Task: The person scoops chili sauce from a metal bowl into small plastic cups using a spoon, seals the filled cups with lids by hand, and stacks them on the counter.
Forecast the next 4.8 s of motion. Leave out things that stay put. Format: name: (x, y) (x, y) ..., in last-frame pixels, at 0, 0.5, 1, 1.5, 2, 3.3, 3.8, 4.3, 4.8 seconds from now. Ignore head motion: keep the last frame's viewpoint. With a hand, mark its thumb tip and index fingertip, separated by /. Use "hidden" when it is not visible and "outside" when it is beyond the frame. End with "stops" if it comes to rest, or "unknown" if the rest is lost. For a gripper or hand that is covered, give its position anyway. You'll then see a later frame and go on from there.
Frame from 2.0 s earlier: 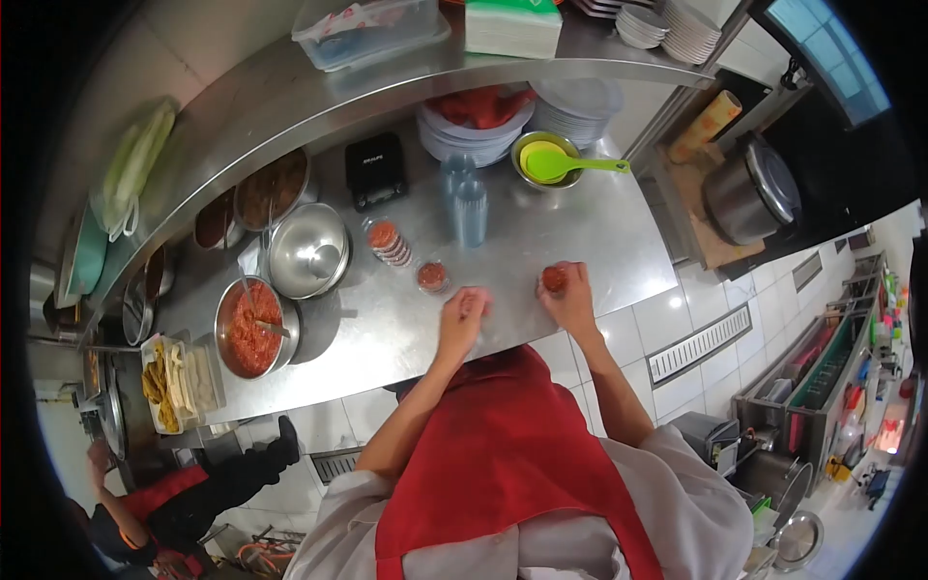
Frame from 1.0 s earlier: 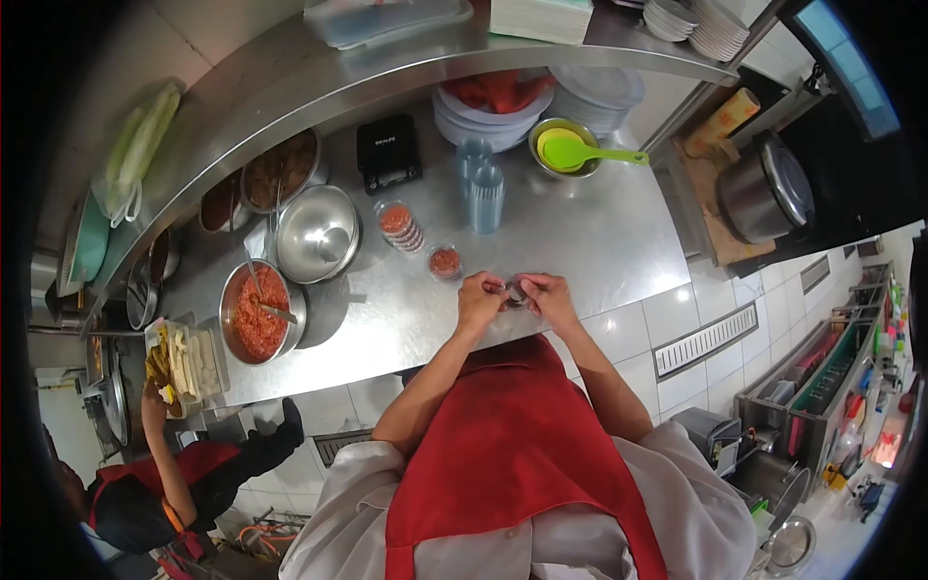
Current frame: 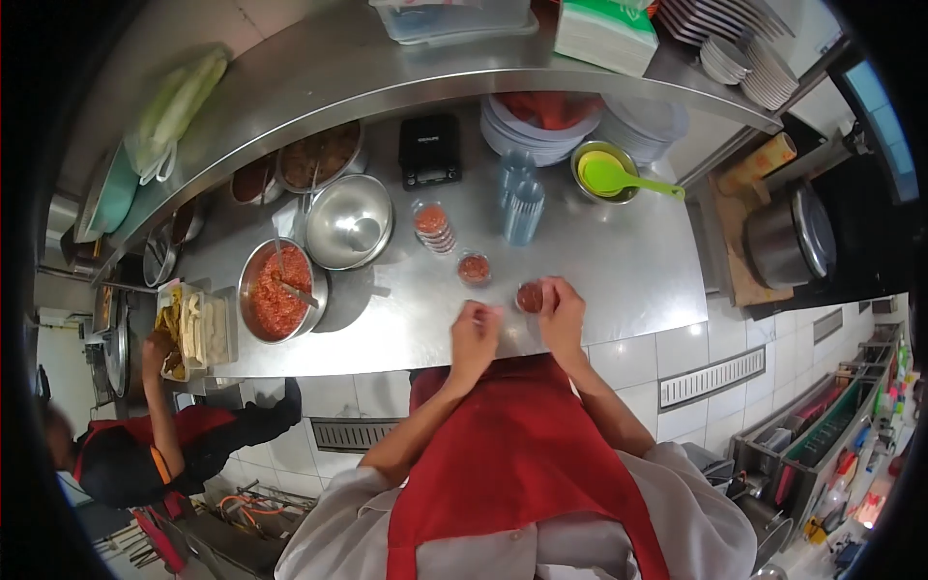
small plastic cup of chili sauce: (531, 297) (484, 242) stops
stack of clear plastic cups: (526, 197) (526, 197) (534, 200) (532, 201) (563, 236) (218, 344) (219, 294) (218, 292) (208, 322)
metal spoon: (297, 293) (297, 293) (297, 293) (297, 293) (297, 293) (286, 278) (241, 289) (253, 275) (279, 277)
small plastic cup of chili sauce: hidden hidden hidden hidden hidden (205, 346) (203, 297) (201, 294) (195, 323)
left hand: (500, 309)/(487, 308) (480, 247)/(456, 251) (491, 242)/(481, 226) (488, 281)/(456, 261) (482, 291)/(476, 258) (195, 346)/(200, 333) (187, 294)/(202, 282) (185, 293)/(199, 278) (182, 324)/(193, 312)
right hand: (546, 286)/(542, 280) (525, 217)/(554, 182) (526, 222)/(535, 179) (526, 227)/(532, 182) (579, 242)/(545, 204) (275, 284)/(278, 282) (229, 303)/(222, 301) (232, 302)/(230, 299) (263, 290)/(260, 281)

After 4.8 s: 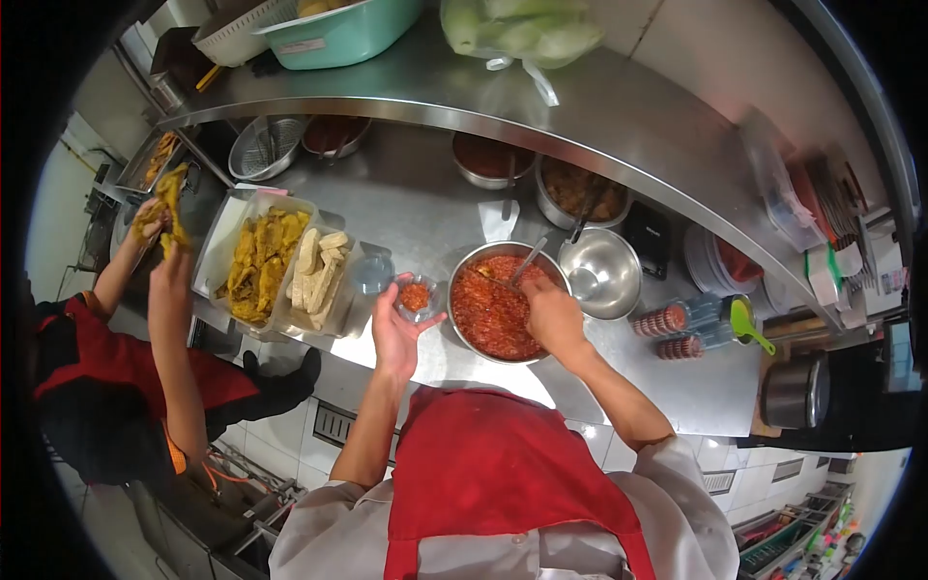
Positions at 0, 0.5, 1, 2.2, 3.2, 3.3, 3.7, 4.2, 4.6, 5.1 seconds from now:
stack of clear plastic cups: (415, 299) (428, 286) (446, 283) (533, 317) (564, 418) (578, 419) (614, 396) (630, 389) (621, 388) (628, 393)
metal spoon: (513, 289) (509, 290) (541, 293) hidden (553, 321) stops
small plastic cup of chili sauce: (415, 296) (426, 284) (446, 283) (546, 340) (627, 381) (637, 389) (636, 390) (630, 385) (623, 385) (629, 390)
left hand: (391, 286)/(409, 277) (405, 274)/(421, 264) (418, 264)/(444, 260) (540, 332)/(550, 313) (570, 421)/(587, 417) (589, 415)/(596, 403) (614, 408)/(630, 394) (638, 398)/(641, 387) (637, 389)/(627, 384) (644, 397)/(633, 389)
right hand: (535, 305)/(531, 293) (541, 315)/(533, 300) (566, 311)/(565, 307) (558, 366)/(584, 324) (625, 397)/(638, 372) (637, 405)/(649, 380) (642, 405)/(655, 378) (661, 385)/(657, 377) stops

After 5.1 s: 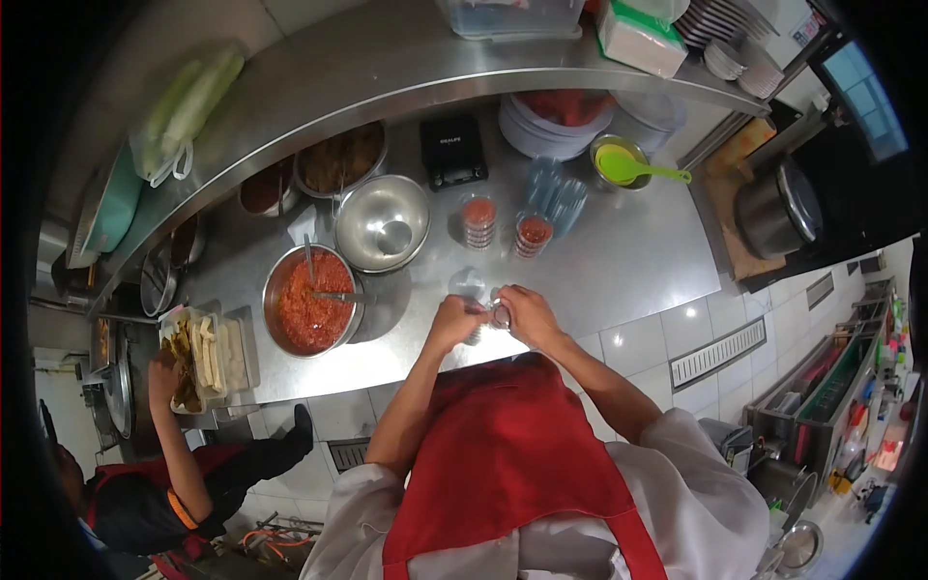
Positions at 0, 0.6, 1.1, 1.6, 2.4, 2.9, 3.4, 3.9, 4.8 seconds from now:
stack of clear plastic cups: (470, 322) (421, 379) (270, 400) (236, 361) (234, 309) (223, 343) (230, 319) (226, 317) (305, 322)
metal spoon: (342, 296) (342, 296) (315, 287) (312, 293) (274, 287) (295, 302) (254, 309) (277, 284) (246, 320)
small plastic cup of chili sauce: (499, 312) (536, 226) stops
small plastic cup of chili sauce: hidden (420, 378) (268, 399) (232, 361) (227, 309) (219, 341) (224, 319) (220, 318) (304, 333)
left hand: (490, 318)/(480, 314) (407, 362)/(429, 354) (257, 399)/(267, 380) (221, 359)/(229, 344) (210, 307)/(229, 290) (202, 343)/(219, 328) (205, 316)/(228, 303) (206, 320)/(221, 300) (310, 321)/(326, 303)
right hand: (502, 302)/(501, 296) (529, 212)/(535, 206) (317, 296)/(319, 291) (318, 294)/(320, 295) (280, 311)/(279, 305) (306, 306)/(301, 298) (276, 314)/(268, 313) (297, 311)/(292, 302) (313, 357)/(314, 293)

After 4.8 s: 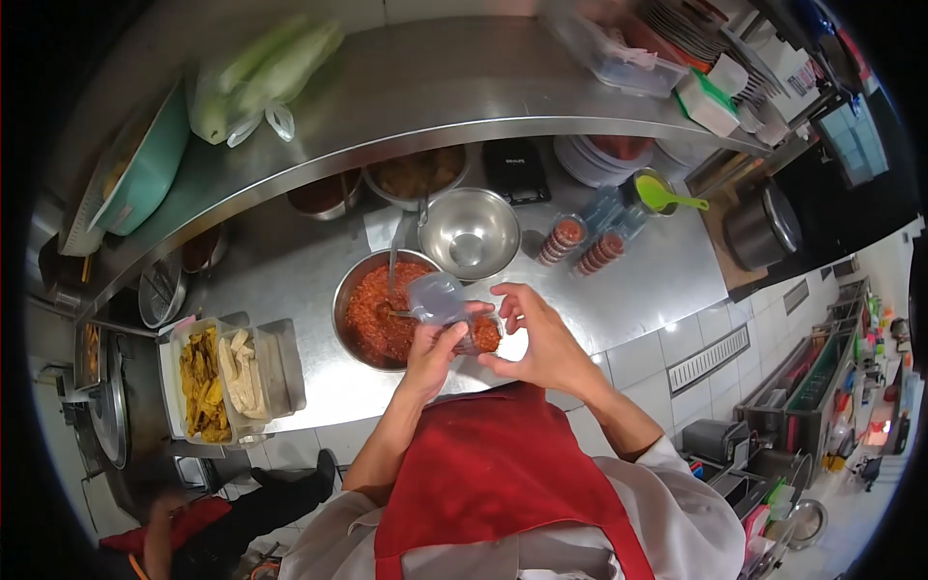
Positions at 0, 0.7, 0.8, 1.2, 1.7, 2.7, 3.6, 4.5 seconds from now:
stack of clear plastic cups: (451, 326) (304, 358) (303, 358) (308, 366) (333, 340) (306, 355) (338, 321) (418, 333)
metal spoon: (405, 313) (405, 313) (388, 331) (382, 332) (386, 316) (381, 309) (383, 305) hidden
small plastic cup of chili sauce: (484, 333) (541, 311) stops
small plastic cup of chili sauce: hidden (301, 358) (300, 358) (304, 367) (331, 339) (302, 356) (335, 320) (449, 345)
left hand: (462, 324)/(475, 305) (281, 363)/(286, 337) (280, 362)/(285, 338) (291, 369)/(292, 351) (314, 335)/(322, 319) (279, 363)/(286, 341) (308, 322)/(326, 300) (429, 341)/(436, 321)
right hand: (488, 359)/(497, 291) (493, 299)/(506, 271) (434, 315)/(437, 295) (420, 330)/(413, 321) (436, 315)/(437, 312) (417, 315)/(405, 306) (413, 316)/(406, 314) (448, 375)/(454, 317)

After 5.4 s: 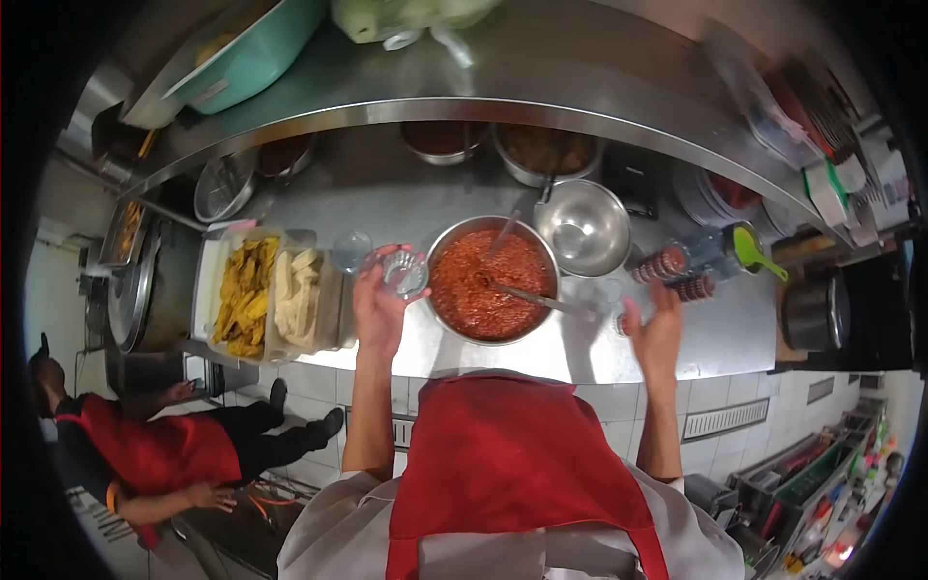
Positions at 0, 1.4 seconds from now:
stack of clear plastic cups: (405, 274) (454, 272)
metal spoon: (538, 297) (499, 294)
left hand: (374, 266)/(392, 248) (421, 254)/(456, 249)
right hand: (623, 303)/(649, 283) (550, 329)/(526, 302)

